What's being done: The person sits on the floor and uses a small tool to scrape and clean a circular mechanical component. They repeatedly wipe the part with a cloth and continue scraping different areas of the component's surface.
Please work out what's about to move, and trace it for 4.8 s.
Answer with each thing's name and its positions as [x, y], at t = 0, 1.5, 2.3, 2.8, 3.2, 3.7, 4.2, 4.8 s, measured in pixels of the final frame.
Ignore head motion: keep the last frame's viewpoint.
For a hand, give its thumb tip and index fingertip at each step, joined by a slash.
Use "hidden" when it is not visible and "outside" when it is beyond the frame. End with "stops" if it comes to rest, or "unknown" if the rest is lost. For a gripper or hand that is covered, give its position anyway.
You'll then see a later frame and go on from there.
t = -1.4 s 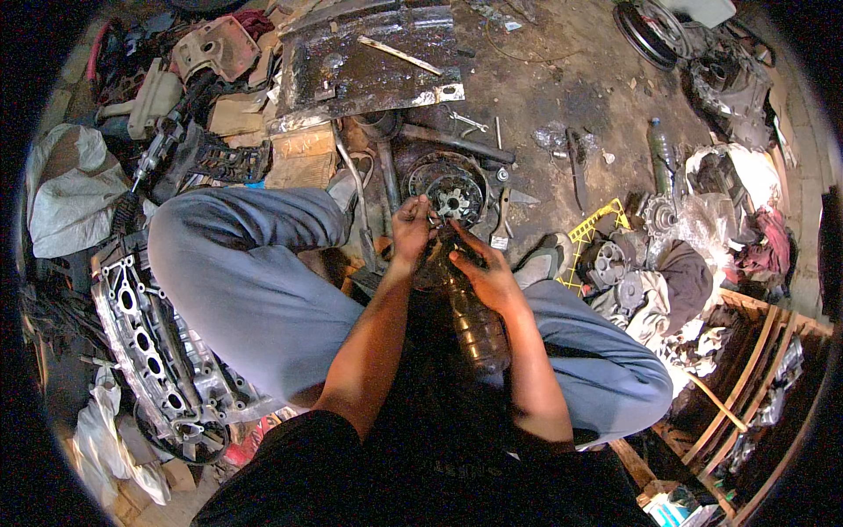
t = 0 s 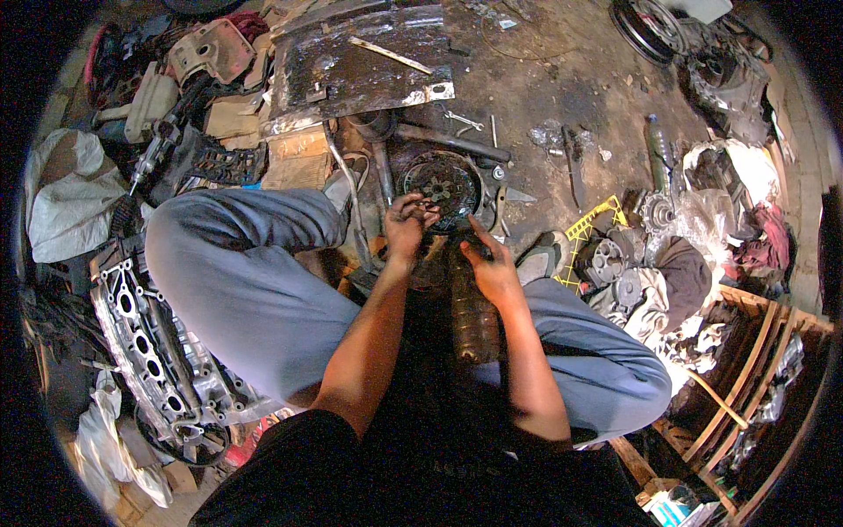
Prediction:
circular metal component: [443, 192] [439, 195] [438, 192] [443, 193] [474, 182] [507, 169] [507, 180] [510, 186]
dirty brown plastic bottle: [473, 303] [470, 317] [476, 299] [486, 276] [560, 224] [549, 231] [573, 198] [573, 202]
left hand: [424, 210]/[419, 191] [398, 196]/[404, 198] [400, 194]/[401, 197] [405, 197]/[405, 198] [446, 183]/[447, 186] [462, 176]/[464, 175] [459, 184]/[463, 183] [465, 188]/[466, 188]
right hand: [462, 244]/[469, 218] [443, 266]/[445, 238] [463, 245]/[470, 223] [500, 221]/[522, 198] [562, 220]/[576, 218] [550, 230]/[562, 219] [561, 194]/[584, 184] [563, 197]/[591, 187]

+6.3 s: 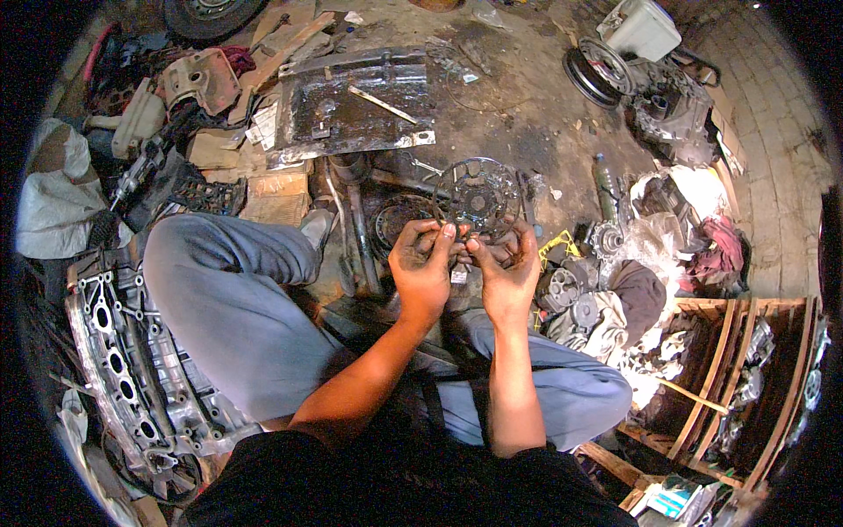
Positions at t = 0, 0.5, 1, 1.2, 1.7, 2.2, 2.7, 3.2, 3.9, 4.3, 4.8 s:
circular metal component: [478, 198] [477, 197] [477, 196] [479, 197] [455, 201] [416, 195] [362, 177] [398, 86] [404, 109] [399, 115] [397, 114]
small metal scraper blade: [474, 232] [474, 232] [474, 232] [474, 232] [474, 232] [474, 232] [494, 212] [525, 180] [454, 153] [420, 159] [416, 163]
left hand: [451, 229]/[440, 223] [449, 228]/[442, 226] [448, 227]/[439, 224] [449, 228]/[444, 227] [443, 214]/[426, 215] [404, 205]/[387, 215] [344, 186]/[319, 192] [396, 87]/[375, 87] [396, 127]/[374, 123] [390, 129]/[371, 132] [388, 126]/[369, 134]
right hand: [479, 239]/[499, 218] [491, 236]/[501, 220] [503, 232]/[495, 224] [512, 230]/[503, 232] [511, 231]/[508, 234] [451, 252]/[454, 242] [448, 238]/[449, 235] [552, 182]/[548, 182] [457, 167]/[455, 164] [429, 174]/[434, 173] [427, 173]/[430, 174]

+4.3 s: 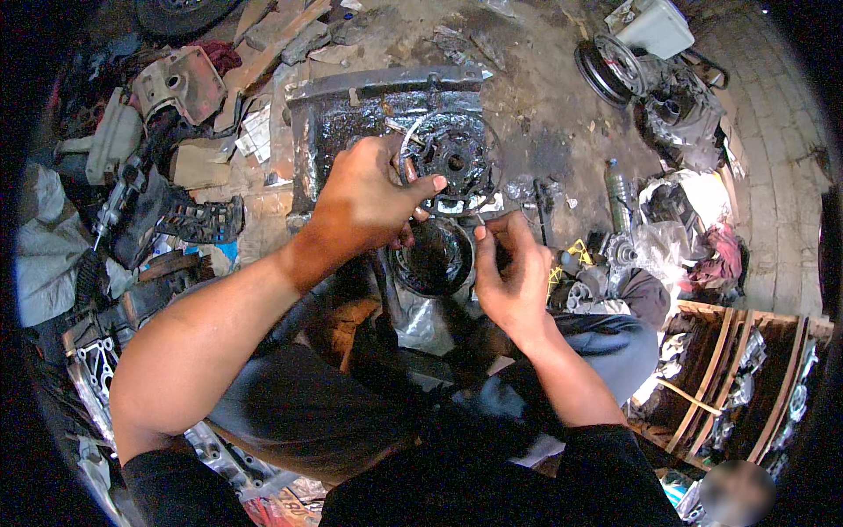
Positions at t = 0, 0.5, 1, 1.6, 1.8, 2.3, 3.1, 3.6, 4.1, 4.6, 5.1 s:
circular metal component: [450, 162] [449, 161] [446, 165] [445, 166] [446, 166] [456, 146] [471, 180] [466, 178] [460, 192] stops
small metal scraper blade: [479, 221] [474, 225] [470, 222] [458, 224] [447, 229] [536, 193] [513, 176] [538, 206] [530, 209] [522, 218] [516, 225]
left hand: [442, 181]/[414, 180] [439, 178]/[413, 184] [440, 189]/[413, 192] [439, 191]/[410, 195] [443, 192]/[410, 199] [448, 177]/[422, 181] [451, 241]/[496, 154] [458, 228]/[491, 167] [454, 242]/[478, 175] [450, 240]/[483, 203] [445, 234]/[485, 193]
right hand: [485, 234]/[490, 233] [481, 232]/[486, 233] [474, 224]/[468, 237] [459, 233]/[450, 251] [454, 232]/[448, 251] [539, 201]/[524, 209] [507, 181]/[506, 204] [537, 212]/[533, 212] [526, 211]/[528, 198] [518, 220]/[526, 205] [509, 232]/[516, 221]

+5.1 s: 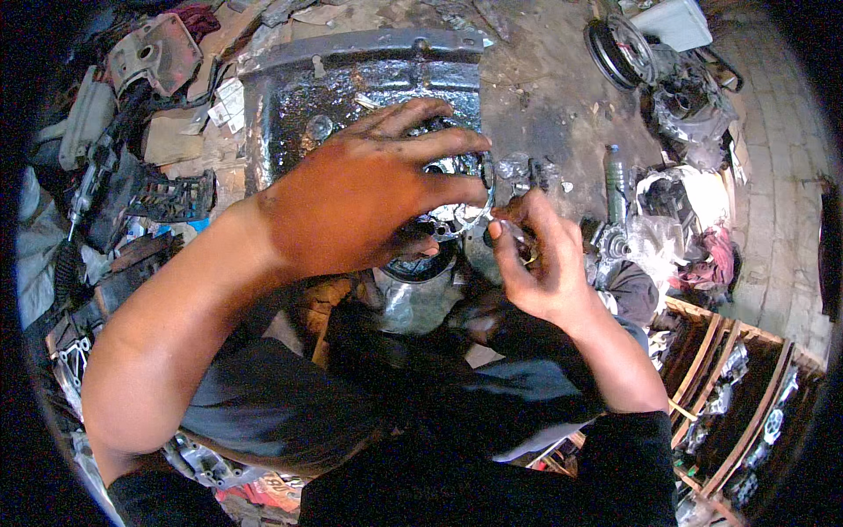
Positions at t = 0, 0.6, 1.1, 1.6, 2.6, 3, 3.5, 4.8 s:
circular metal component: [445, 188] [444, 185] [447, 182] [464, 190] stops
small metal scraper blade: [508, 228] [511, 226] [532, 200] [528, 192] [524, 195] [526, 198] [512, 215] [531, 209]
left hand: [423, 238]/[474, 192] [426, 239]/[487, 165] [440, 243]/[489, 156] [448, 230]/[508, 156] [446, 234]/[502, 159] [444, 234]/[501, 161] [447, 234]/[499, 161] [440, 236]/[514, 151]
right hand: [500, 235]/[509, 225] [502, 225]/[512, 219] [522, 201]/[525, 194] [518, 200]/[520, 191] [510, 204]/[513, 199] [513, 201]/[516, 198] [507, 216]/[512, 214] [516, 214]/[522, 206]

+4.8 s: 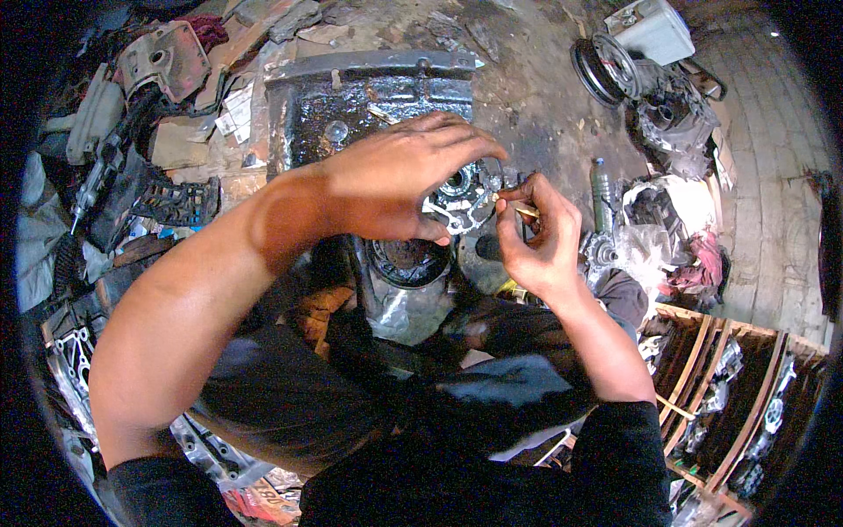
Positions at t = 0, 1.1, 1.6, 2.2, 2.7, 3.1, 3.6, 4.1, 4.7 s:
circular metal component: [458, 187] [458, 187] [460, 186] [457, 185] [457, 186] [459, 186] [457, 181] [459, 156] [455, 140]
small metal scraper blade: [519, 206] [522, 196] [532, 192] [541, 176] [520, 187] [512, 177] [534, 175] [538, 179] [509, 210]
left hand: [439, 229]/[502, 153] [439, 230]/[500, 153] [439, 231]/[500, 144] [444, 239]/[502, 142] [444, 238]/[503, 142] [443, 237]/[503, 139] [436, 232]/[494, 129] [469, 163]/[459, 99] [470, 136]/[444, 83]
right hand: [506, 211]/[511, 203] [512, 206]/[519, 196] [518, 199]/[523, 188] [527, 181]/[533, 177] [509, 190]/[515, 182] [498, 182]/[505, 175] [522, 176]/[527, 173] [529, 177]/[531, 174] [500, 208]/[503, 202]

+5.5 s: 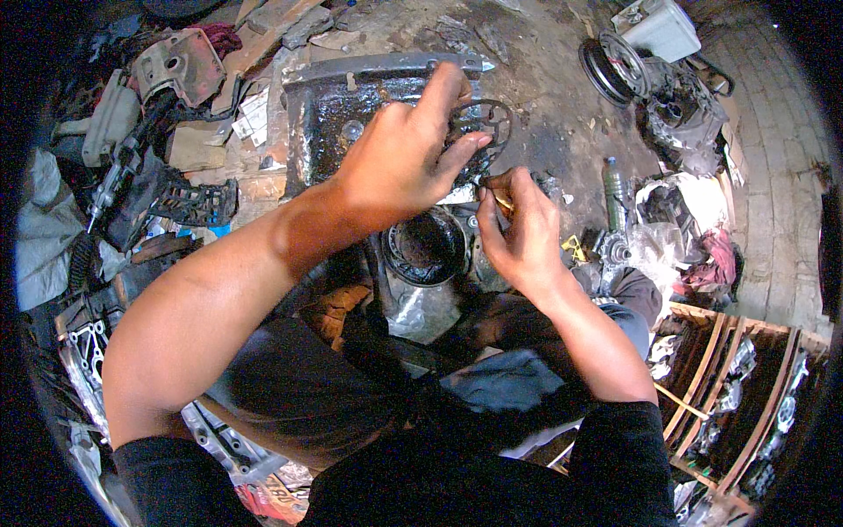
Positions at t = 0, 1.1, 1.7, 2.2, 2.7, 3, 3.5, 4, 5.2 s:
circular metal component: [468, 142] [460, 134] [455, 133] [433, 135] [438, 132] [437, 134] [440, 133] [438, 132] [447, 134]
small metal scraper blade: [497, 196] [500, 191] [485, 174] [463, 152] [477, 137] [484, 138] [468, 143] [485, 148] [446, 174]
left hand: [483, 137]/[462, 83] [472, 123]/[450, 78] [461, 111]/[435, 74] [451, 94]/[435, 79] [463, 93]/[450, 80] [457, 99]/[443, 76] [456, 96]/[444, 78] [452, 95]/[437, 76] [454, 93]/[434, 82]
right hand: [491, 195]/[499, 189] [494, 188]/[499, 180] [484, 178]/[490, 169] [477, 165]/[484, 151] [469, 149]/[483, 133] [466, 152]/[480, 135] [467, 151]/[480, 140] [470, 159]/[481, 144] [453, 197]/[450, 169]

